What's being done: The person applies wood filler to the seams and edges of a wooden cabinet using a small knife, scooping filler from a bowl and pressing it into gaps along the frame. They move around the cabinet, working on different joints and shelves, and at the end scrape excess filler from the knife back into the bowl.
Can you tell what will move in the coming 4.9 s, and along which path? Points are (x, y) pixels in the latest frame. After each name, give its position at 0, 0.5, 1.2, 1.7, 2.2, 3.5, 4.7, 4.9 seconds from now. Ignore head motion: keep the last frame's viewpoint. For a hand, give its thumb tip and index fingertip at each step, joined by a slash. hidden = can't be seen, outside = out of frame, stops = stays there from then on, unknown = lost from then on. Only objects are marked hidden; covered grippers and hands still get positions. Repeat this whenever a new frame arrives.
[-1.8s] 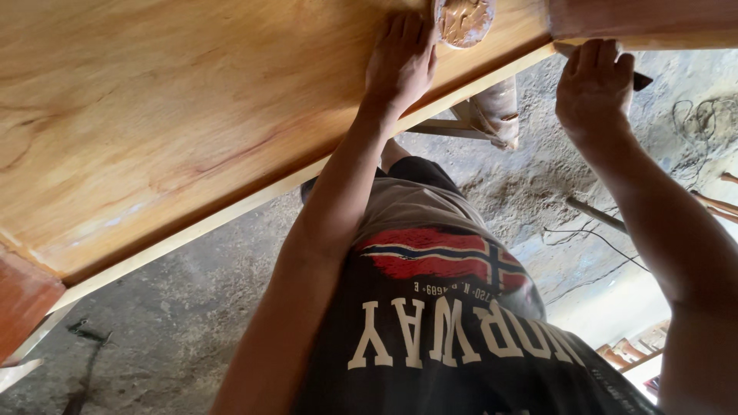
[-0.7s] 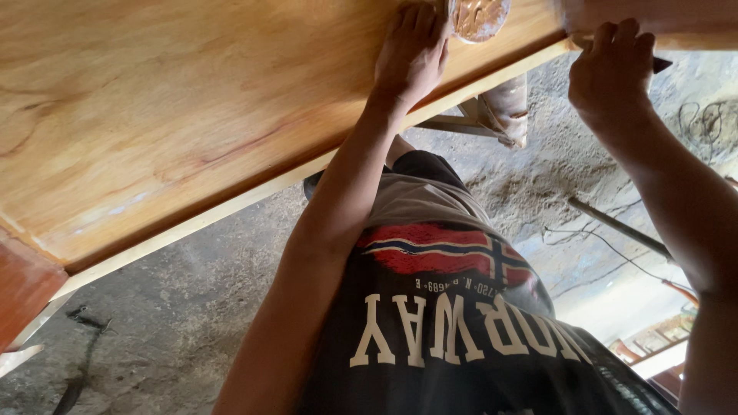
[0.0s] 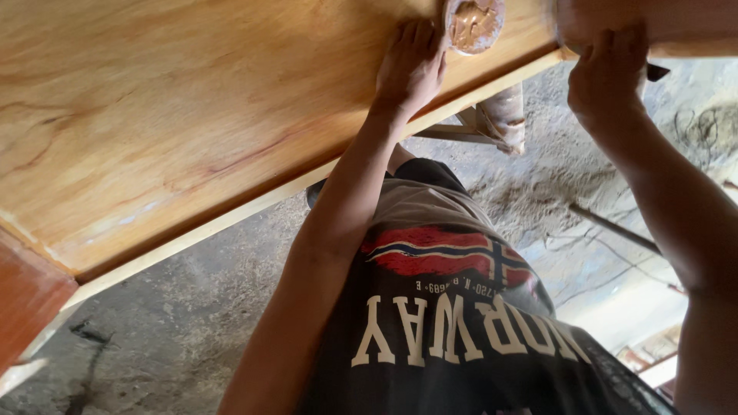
small handled bowl of wood filler: (474, 23) (468, 21) (468, 21) (467, 19) (466, 18) (452, 15) stops
small dark-handled knife: (611, 60) (593, 71) (596, 72) (591, 72) (613, 83) (579, 81) (537, 86) (531, 83)
left hand: (443, 54)/(441, 27) (436, 53)/(432, 33) (437, 55)/(432, 35) (436, 52)/(432, 34) (435, 50)/(431, 32) (421, 50)/(415, 42) stops
right hand: (590, 74)/(611, 67) (574, 77)/(594, 54) (577, 75)/(599, 55) (573, 73)/(593, 52) (594, 68)/(613, 63) (579, 102)/(579, 80) (546, 87)/(541, 79) (531, 89)/(524, 85)

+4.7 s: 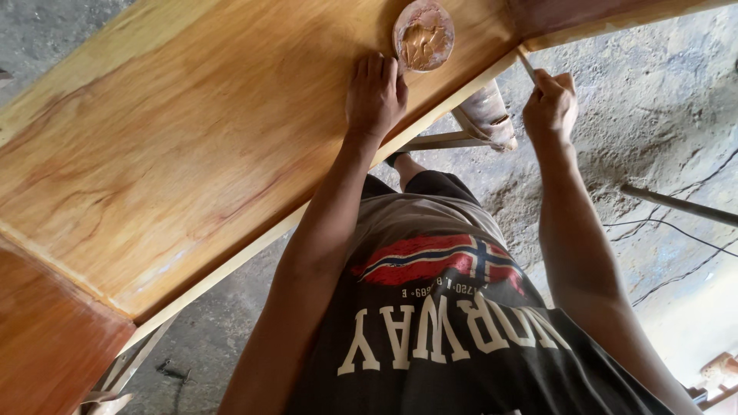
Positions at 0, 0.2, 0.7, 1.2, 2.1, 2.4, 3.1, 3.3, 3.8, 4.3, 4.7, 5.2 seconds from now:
small handled bowl of wood filler: (423, 36) (423, 37) (430, 33) (415, 26) (388, 67) (384, 67) (401, 67) (379, 52) (358, 46) (363, 40) stops
small dark-handled knife: (534, 76) (527, 75) (477, 73) (480, 68) (416, 127) (402, 144) (444, 157) (441, 125) (400, 72) (385, 91) (382, 83) (388, 78)
left hand: (400, 74)/(392, 70) (400, 74)/(393, 71) (402, 69)/(394, 68) (402, 64)/(390, 67) (368, 89)/(360, 81) (366, 84)/(359, 74) (378, 82)/(370, 61) (359, 89)/(350, 83) (359, 86)/(346, 90) (365, 84)/(351, 85) stops
right hand: (544, 75)/(537, 68) (527, 81)/(520, 78) (489, 87)/(482, 68) (488, 92)/(481, 70) (409, 141)/(418, 125) (406, 155)/(409, 151) (442, 169)/(443, 164) (452, 141)/(449, 126) (419, 92)/(410, 65) (406, 105)/(393, 76) (396, 101)/(381, 72) (409, 89)/(397, 63)

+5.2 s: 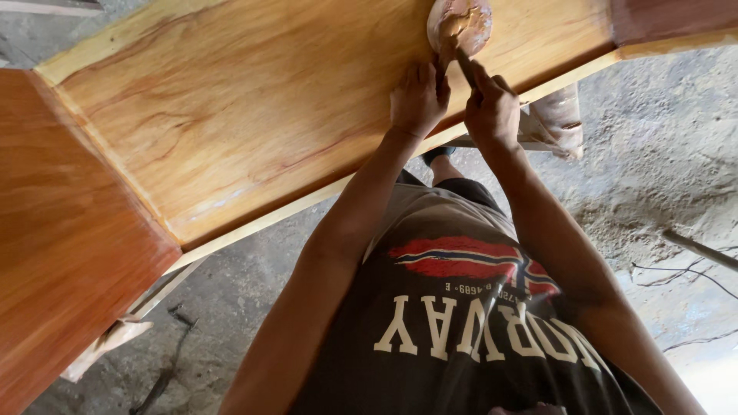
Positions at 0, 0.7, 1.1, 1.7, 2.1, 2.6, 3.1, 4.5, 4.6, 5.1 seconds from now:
small handled bowl of wood filler: (459, 25) (459, 30) (454, 30) (454, 32) (529, 50) (538, 42) (542, 44) (533, 42) stops
small dark-handled knife: (467, 69) (548, 110) (534, 124) (508, 134) (648, 117) (688, 72) (696, 54) (692, 64) stops
left hand: (447, 74)/(434, 71) (443, 76)/(430, 74) (440, 77)/(425, 75) (443, 80)/(428, 77) (493, 66)/(485, 56) (500, 65)/(488, 60) (505, 64)/(494, 58) (497, 61)/(488, 57) stops
right hand: (485, 84)/(480, 56) (561, 122)/(558, 113) (539, 141)/(541, 122) (520, 147)/(520, 130) (668, 134)/(659, 125) (670, 88)/(685, 71) (665, 74)/(688, 60) (674, 75)/(694, 60) (672, 80)/(689, 57) (666, 77)/(689, 58)

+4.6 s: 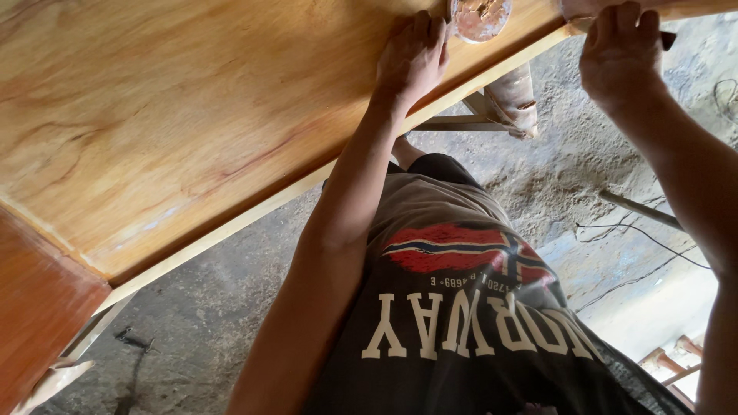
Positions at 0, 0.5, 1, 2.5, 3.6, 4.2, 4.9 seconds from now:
small handled bowl of wood filler: (481, 16) (482, 18) (482, 16) (480, 15) (467, 15) (467, 12) (464, 18)
small dark-handled knife: (620, 32) (624, 32) (640, 22) (650, 31) (559, 66) (553, 55) (557, 49)
left hand: (445, 38)/(435, 33) (443, 41)/(434, 35) (444, 41)/(434, 34) (441, 41)/(432, 35) (427, 45)/(418, 42) stops
right hand: (606, 52)/(621, 28) (601, 49)/(621, 30) (628, 25)/(625, 16) (637, 29)/outside (560, 81)/(565, 55) (556, 77)/(561, 48) (559, 71)/(563, 45)

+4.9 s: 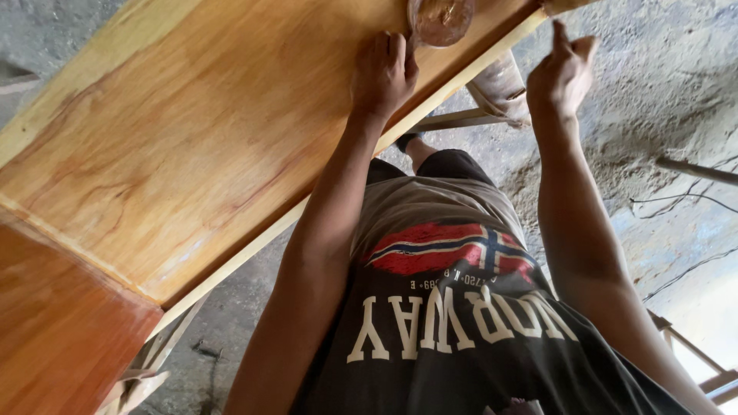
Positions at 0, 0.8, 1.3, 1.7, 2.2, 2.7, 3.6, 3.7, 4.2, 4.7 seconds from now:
small dark-handled knife: (556, 23) (567, 34) (567, 34) (556, 38) (555, 37) (602, 13) (573, 29) (560, 33) (489, 44) (498, 46)
right hand: (562, 46)/(562, 18) (574, 50)/(572, 32) (576, 47)/(561, 38) (575, 51)/(563, 33) (563, 49)/(549, 40) (607, 45)/(609, 5) (583, 48)/(574, 16) (574, 46)/(563, 24) (504, 60)/(497, 44) (510, 64)/(501, 50)

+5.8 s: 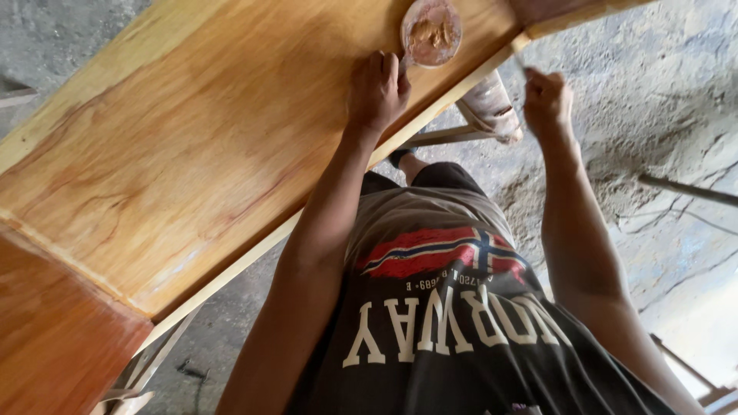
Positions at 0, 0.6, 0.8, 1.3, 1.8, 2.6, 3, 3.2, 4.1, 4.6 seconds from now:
small handled bowl of wood filler: (430, 32) (428, 32) (427, 28) (407, 49) (290, 144) (325, 244) (294, 293) (269, 331) outside outside
small dark-handled knife: (525, 69) (612, 28) (548, 64) (584, 29) (469, 121) (414, 166) (387, 183) (346, 235) (173, 262) (179, 266)
left hand: (401, 73)/(391, 71) (406, 71)/(392, 68) (409, 66)/(390, 62) (387, 72)/(370, 71) (309, 183)/(302, 184) (353, 271)/(343, 275) (325, 315)/(313, 316) (305, 348)/(295, 347) outside outside
right hand: (530, 78)/(525, 68) (604, 62)/(603, 33) (569, 71)/(569, 48) (574, 66)/(576, 45) (482, 130)/(473, 116) (432, 165)/(418, 160) (404, 185)/(392, 178) (361, 233)/(347, 230) (194, 251)/(175, 259) (203, 254)/(181, 264)

